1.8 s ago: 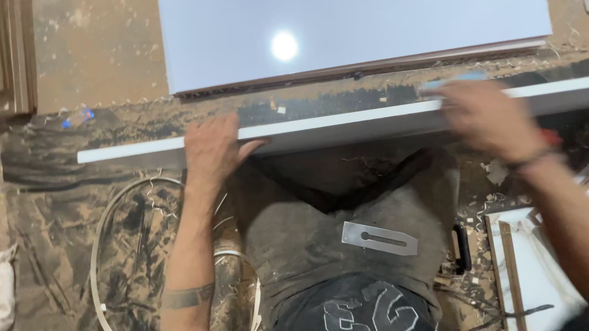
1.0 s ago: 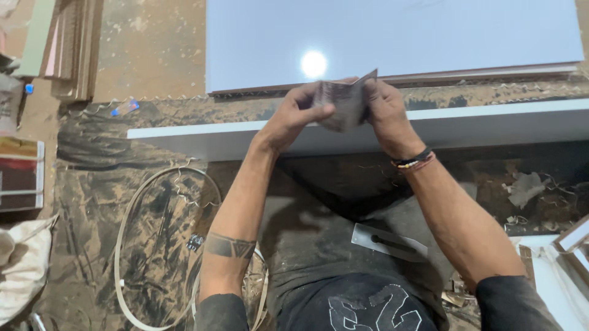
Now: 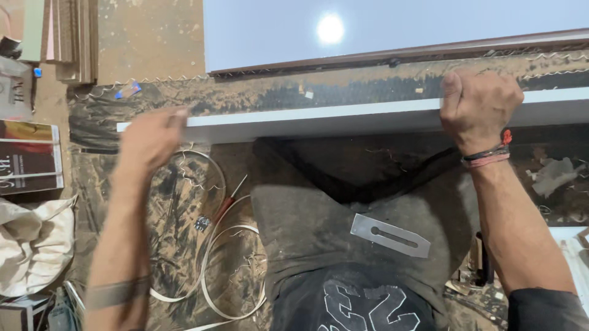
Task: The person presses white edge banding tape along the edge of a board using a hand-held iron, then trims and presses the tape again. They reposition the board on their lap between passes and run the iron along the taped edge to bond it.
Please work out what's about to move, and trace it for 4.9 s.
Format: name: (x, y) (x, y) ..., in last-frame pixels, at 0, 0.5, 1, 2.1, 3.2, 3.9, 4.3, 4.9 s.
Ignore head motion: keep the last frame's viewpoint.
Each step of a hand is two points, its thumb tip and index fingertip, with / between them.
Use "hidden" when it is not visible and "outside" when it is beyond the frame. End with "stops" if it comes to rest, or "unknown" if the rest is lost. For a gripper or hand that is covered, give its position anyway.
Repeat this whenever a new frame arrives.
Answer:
long white laminated board: (359, 120) (346, 121) (338, 121) (326, 121) (349, 117) (345, 110) (341, 112) (337, 111)
blue sandpaper piece: (310, 94) (279, 101) (252, 108) (396, 99) (154, 109) (208, 92) (162, 103) (177, 102)
left hand: (207, 125)/(217, 107) (204, 124)/(208, 113) (273, 118)/(270, 106) (384, 113)/(383, 105) (170, 118)/(170, 103) (262, 98)/(222, 65) (183, 90)/(144, 71) (192, 80)/(181, 62)
right hand: (456, 76)/(458, 89) (465, 75)/(463, 91) (472, 73)/(462, 84) (464, 75)/(459, 88) (466, 72)/(465, 87) (446, 52)/(452, 66) (450, 51)/(453, 66) (447, 57)/(454, 72)

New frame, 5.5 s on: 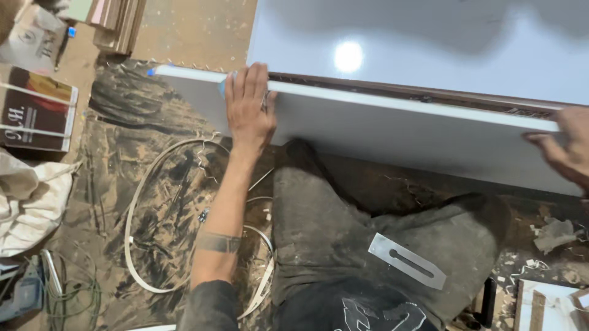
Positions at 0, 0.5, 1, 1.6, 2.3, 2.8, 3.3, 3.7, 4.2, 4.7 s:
long white laminated board: (387, 129) (354, 133) (353, 134) (356, 136) (361, 143) (373, 142) (364, 142) (370, 141) (361, 144) (350, 143)
blue sandpaper piece: (241, 90) hidden hidden hidden hidden hidden (450, 136) (328, 107) (182, 73) (265, 91)
left hand: (279, 93)/(270, 69) (233, 73)/(221, 45) (289, 94)/(292, 63) (284, 98)/(284, 86) (250, 98)/(252, 93) (320, 115)/(318, 109) (482, 162)/(475, 150) (348, 121)/(349, 89) (222, 71)/(223, 55) (279, 99)/(287, 92)
right hand: (515, 133)/(539, 132) (413, 133)/(441, 130) (415, 140)/(439, 131) (448, 155)/(473, 141) (492, 176)/(531, 172) (491, 173)/(543, 167) (494, 176)/(541, 168) (484, 171)/(539, 167) (471, 173)/(524, 174) (442, 169)/(477, 158)

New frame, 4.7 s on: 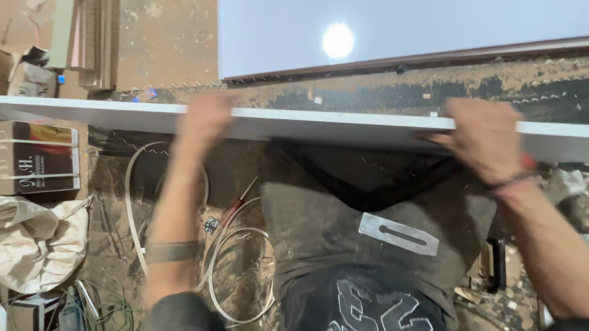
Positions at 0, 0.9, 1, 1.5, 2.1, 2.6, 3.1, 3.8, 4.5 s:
long white laminated board: (318, 131) (306, 120) (305, 118) (275, 117) (272, 116) (317, 123) (335, 121) (330, 117) (323, 113)
blue sandpaper piece: (223, 98) (374, 98) (392, 98) (295, 82) hidden hidden hidden hidden (168, 93)
left hand: (239, 103)/(248, 93) (393, 122)/(384, 119) (426, 121)/(419, 112) (328, 96)/(319, 68) (320, 108)/(310, 71) (262, 105)/(266, 95) (285, 104)/(287, 90) (233, 76)/(224, 53) (206, 78)/(201, 62)
right hand: (411, 138)/(444, 119) (431, 127)/(471, 114) (431, 125)/(471, 110) (429, 122)/(476, 109) (428, 124)/(471, 109) (526, 135)/(576, 125) (524, 132)/(579, 118) (460, 122)/(518, 107) (450, 122)/(503, 107)

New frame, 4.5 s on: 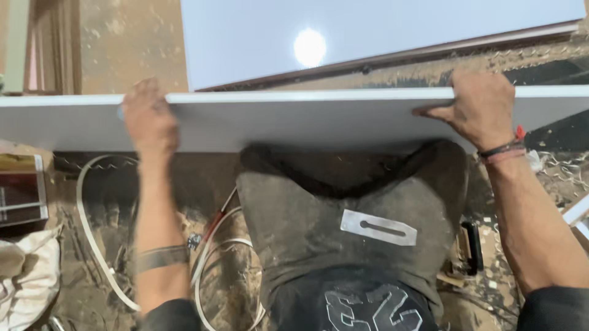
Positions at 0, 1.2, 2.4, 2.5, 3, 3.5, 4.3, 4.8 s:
long white laminated board: (294, 118) (299, 128) (311, 132) (311, 132) (303, 134) (314, 131) (308, 127) (316, 129)
blue sandpaper piece: (133, 109) (473, 99) (427, 107) (335, 108) (375, 106) (348, 111) (311, 118) (305, 113)
left hand: (172, 91)/(166, 75) (302, 124)/(281, 112) (287, 131)/(268, 123) (283, 129)/(268, 120) (283, 131)/(266, 120) (283, 132)/(265, 121) (284, 126)/(269, 110) (292, 129)/(278, 110)
right hand: (415, 116)/(460, 98) (445, 118)/(444, 96) (389, 134)/(393, 128) (321, 135)/(326, 131) (344, 130)/(344, 118) (449, 127)/(452, 126) (333, 131)/(333, 101) (314, 130)/(316, 99)

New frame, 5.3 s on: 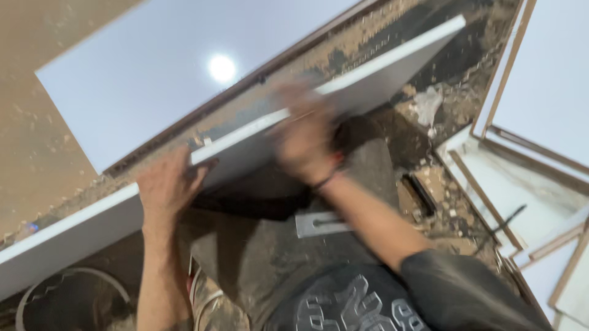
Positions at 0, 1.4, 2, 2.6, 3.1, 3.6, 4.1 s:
long white laminated board: (235, 154) (241, 153) (238, 162) (233, 164) (230, 173) (214, 178) (283, 192)
blue sandpaper piece: (296, 109) (452, 11) (467, 19) (489, 23) (397, 147) hidden hidden
left hand: (214, 165)/(188, 163) (218, 166)/(191, 168) (221, 168)/(195, 173) (221, 170)/(197, 171) (292, 134)/(291, 118) (88, 243)/(61, 240) (198, 300)/(201, 288)
right hand: (283, 122)/(292, 85) (437, 14)/(432, 13) (451, 47)/(438, 38) (468, 25)/(465, 29) (407, 113)/(410, 102) (310, 141)/(296, 115) (425, 159)/(414, 157)

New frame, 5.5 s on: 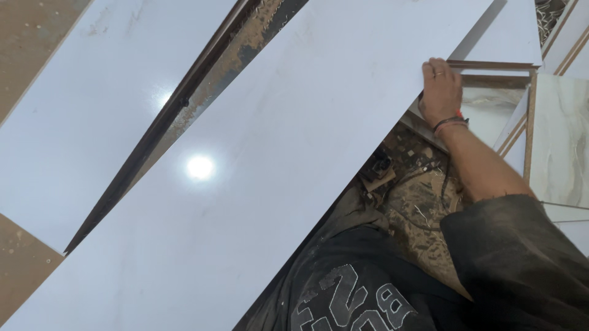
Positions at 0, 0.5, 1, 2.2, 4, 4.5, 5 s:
long white laminated board: (267, 156) (273, 124) (310, 101) (380, 71) hidden hidden hidden
left hand: (241, 292)/(234, 283) (245, 277)/(239, 270) (260, 255)/(259, 252) (315, 169)/(317, 168) (239, 205)/(234, 200) (247, 210)/(241, 208) (253, 213)/(250, 209)
right hand: (427, 83)/(423, 59) (419, 63)/(415, 28) (392, 106)/(401, 77) (436, 180)/(420, 174) (397, 81)/(402, 66) (374, 102)/(373, 97) (464, 183)/(464, 186)

